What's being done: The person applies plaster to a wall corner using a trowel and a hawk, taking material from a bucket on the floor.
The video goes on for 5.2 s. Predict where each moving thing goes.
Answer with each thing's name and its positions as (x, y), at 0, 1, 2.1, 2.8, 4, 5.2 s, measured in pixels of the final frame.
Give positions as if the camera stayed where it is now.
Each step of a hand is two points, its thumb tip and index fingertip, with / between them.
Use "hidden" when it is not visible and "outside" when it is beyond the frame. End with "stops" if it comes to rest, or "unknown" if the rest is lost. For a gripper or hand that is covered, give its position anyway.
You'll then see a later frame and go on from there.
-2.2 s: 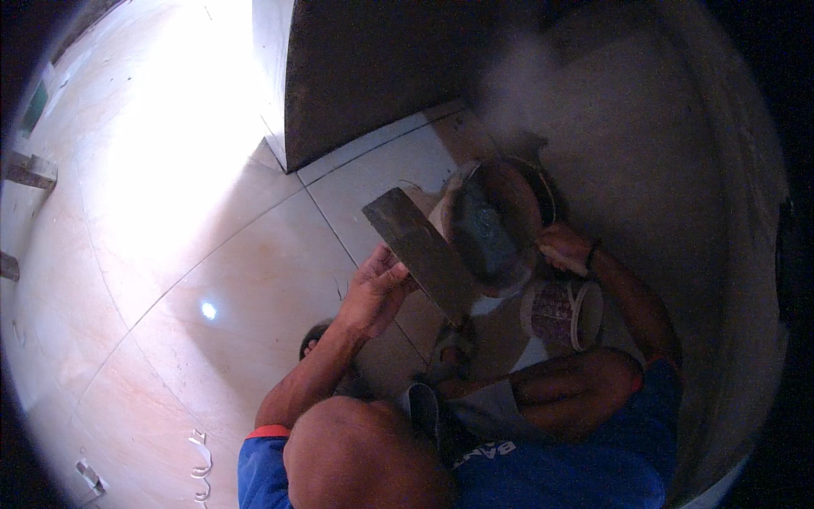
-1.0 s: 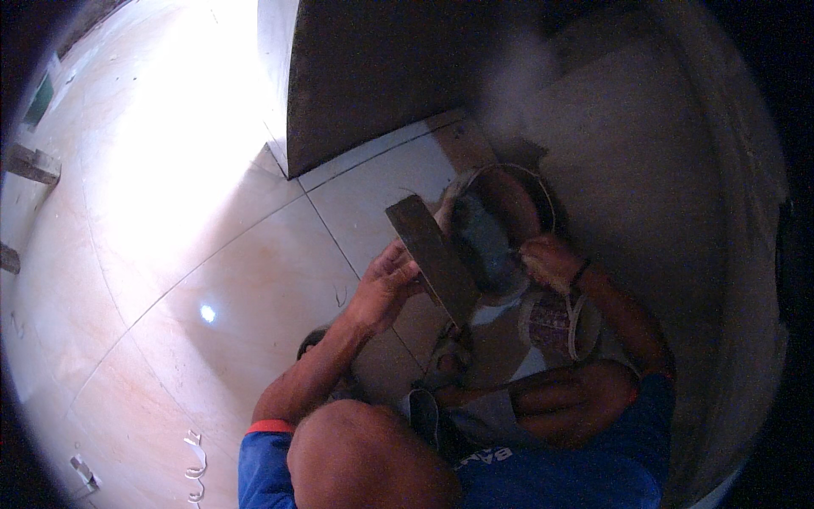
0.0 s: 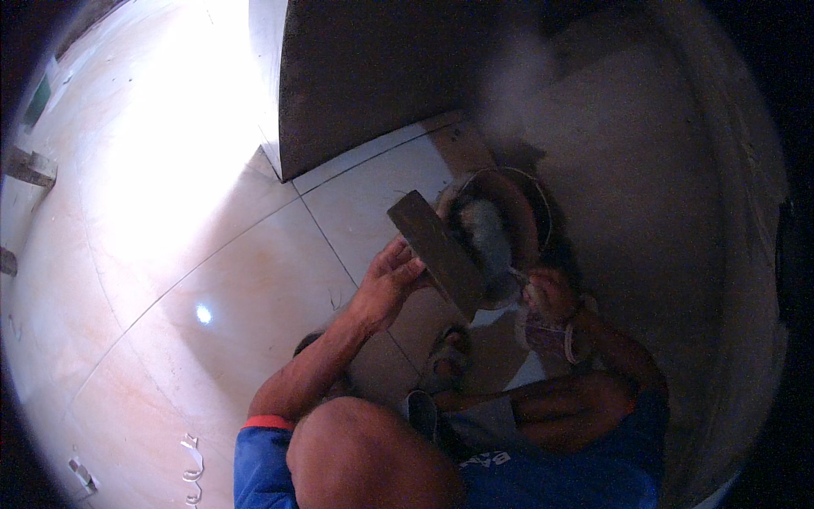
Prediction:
rectangular plastering trowel: (438, 253) (466, 247) (477, 253) (485, 254) (354, 200) (336, 144)
small wooden-handled scoop trowel: (513, 271) (555, 247) (572, 232) (561, 232) (575, 253) (535, 285)
left hand: (423, 261)/(428, 235) (457, 264)/(460, 240) (467, 273)/(475, 251) (471, 274)/(478, 258) (352, 226)/(351, 206) (351, 139)/(330, 138)
right hand: (535, 276)/(525, 277) (571, 278)/(569, 263) (582, 252)/(580, 240) (570, 268)/(572, 247) (584, 275)/(581, 269) (444, 214)/(437, 199)

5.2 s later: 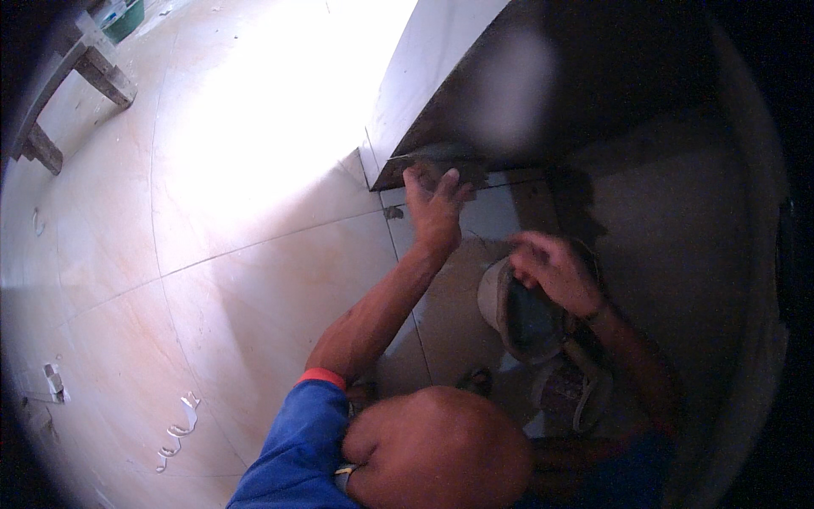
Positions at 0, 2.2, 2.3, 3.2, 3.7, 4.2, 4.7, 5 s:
rectangular plastering trowel: (439, 173) (438, 160) (444, 157) (539, 167) (456, 187) (535, 139) (464, 194) (444, 184)
left hand: (455, 174)/(434, 165) (211, 307)/(193, 297) (212, 308)/(194, 297) (212, 306)/(199, 294) stops
right hand: (518, 260)/(513, 246) (473, 171)/(460, 158) (479, 164)/(467, 153) (549, 179)/(542, 157) (467, 193)/(461, 183) (554, 130)/(541, 123) (482, 205)/(476, 193) (461, 188)/(454, 182)

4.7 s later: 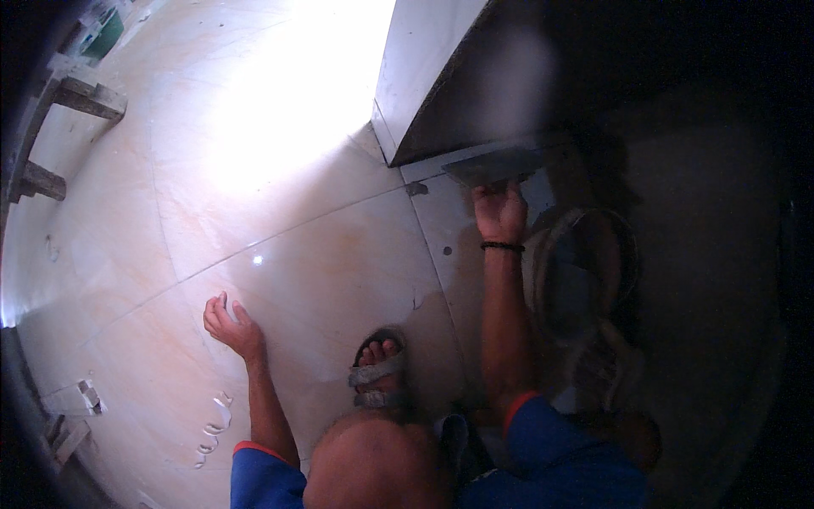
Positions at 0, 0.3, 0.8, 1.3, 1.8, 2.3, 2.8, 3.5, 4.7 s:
rectangular plastering trowel: (493, 165) (471, 152) (608, 86) (536, 146) (449, 149) (623, 51) (493, 162) (447, 144) (567, 110)
right hand: (515, 177)/(507, 164) (490, 156)/(482, 149) (630, 80)/(614, 70) (562, 159)/(551, 137) (473, 152)/(462, 143) (660, 53)/(635, 29) (526, 179)/(519, 159) (474, 145)/(465, 139) (595, 106)/(578, 94)

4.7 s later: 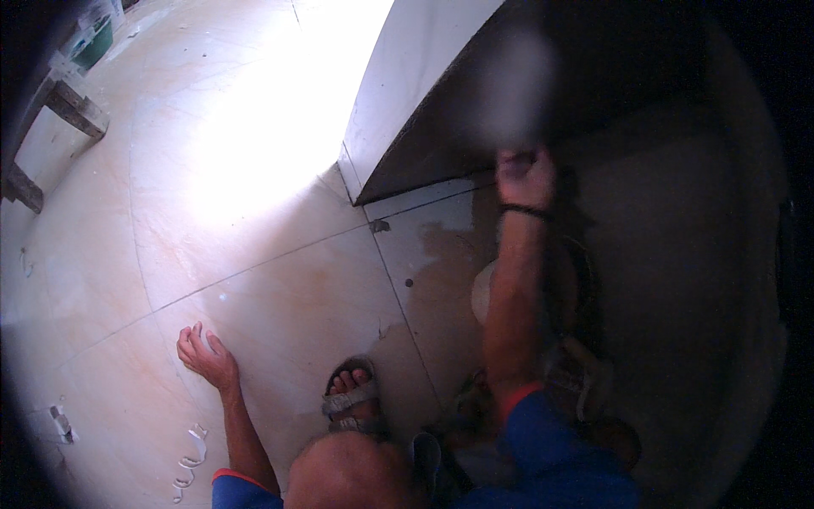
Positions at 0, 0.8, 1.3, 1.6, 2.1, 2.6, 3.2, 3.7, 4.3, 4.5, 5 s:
rectangular plastering trowel: (519, 146) (463, 200) (478, 178) (570, 130) (671, 116) (459, 169) (649, 88) (571, 133) (514, 180) (474, 161) (641, 130)
right hand: (544, 140)/(529, 130) (479, 211)/(471, 200) (483, 167)/(485, 168) (551, 122)/(572, 115) (689, 140)/(679, 115) (477, 175)/(468, 166) (670, 119)/(662, 93) (580, 120)/(582, 116) (525, 185)/(511, 175) (495, 168)/(481, 159) (679, 154)/(671, 124)

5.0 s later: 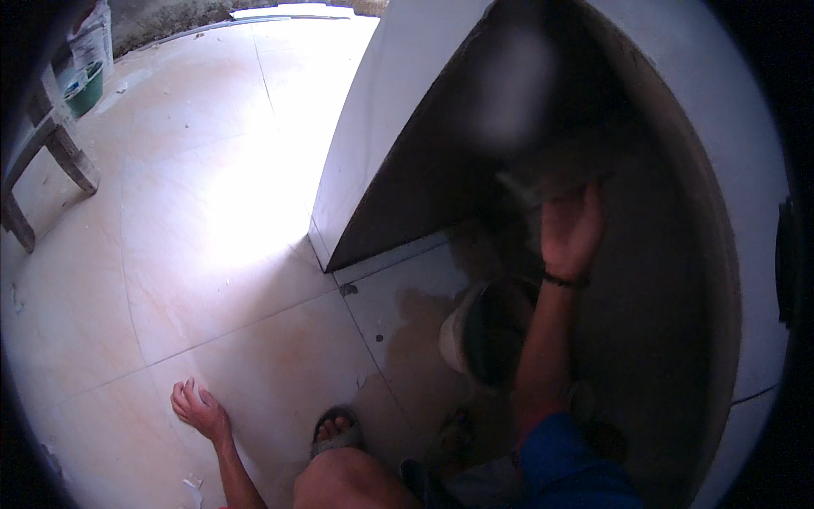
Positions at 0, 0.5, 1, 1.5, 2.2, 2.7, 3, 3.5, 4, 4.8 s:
rectangular plastering trowel: (560, 172) (520, 88) (586, 112) (537, 201) (422, 294) (426, 303) (427, 305) (428, 308) (429, 315) (419, 322)
left hand: (200, 392)/(189, 383) (199, 392)/(189, 382) (198, 392)/(188, 383) (214, 379)/(197, 369) (343, 322)/(321, 294) (361, 312)/(336, 283) (360, 311)/(340, 282) (359, 309)/(355, 284) (342, 305)/(348, 275) (372, 328)/(402, 297)
right hand: (596, 184)/(587, 158) (499, 112)/(570, 97) (571, 111)/(601, 108) (541, 198)/(547, 192) (444, 300)/(432, 285) (448, 310)/(436, 295) (450, 310)/(439, 293) (450, 312)/(440, 295) (453, 319)/(433, 303) (432, 317)/(406, 301)

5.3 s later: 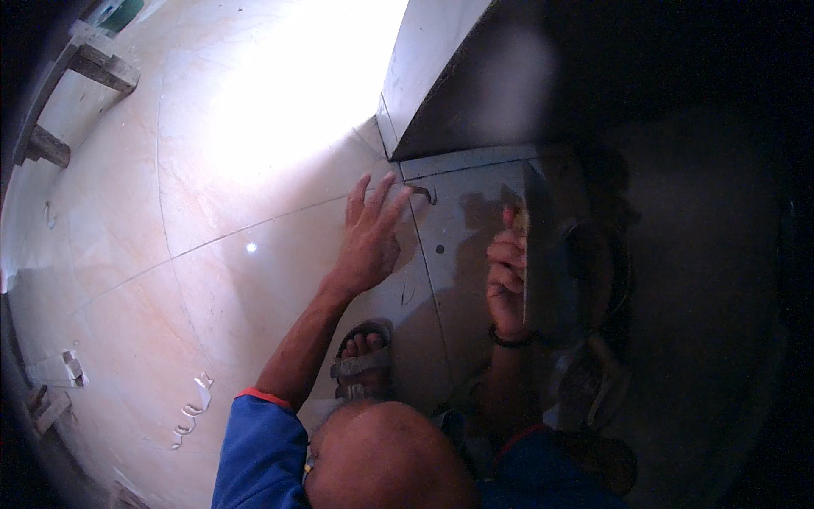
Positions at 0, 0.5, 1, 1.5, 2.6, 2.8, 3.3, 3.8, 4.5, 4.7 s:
rectangular plastering trowel: (539, 248) (527, 252) (523, 249) (526, 258) (538, 260) (541, 262) (508, 254) (445, 173) (569, 99) (670, 77)
left hand: (394, 238)/(410, 196) (430, 232)/(412, 186) (440, 233)/(441, 193) (385, 201)/(402, 183) (428, 283)/(421, 226) (437, 276)/(434, 238) (413, 264)/(412, 246) (226, 281)/(206, 271) stops
right hand: (543, 244)/(510, 208) (528, 244)/(503, 212) (526, 242)/(488, 215) (531, 254)/(497, 225) (554, 254)/(516, 218) (546, 256)/(506, 224) (518, 263)/(499, 233) (458, 184)/(449, 174) (601, 98)/(584, 70) (683, 135)/(673, 86)

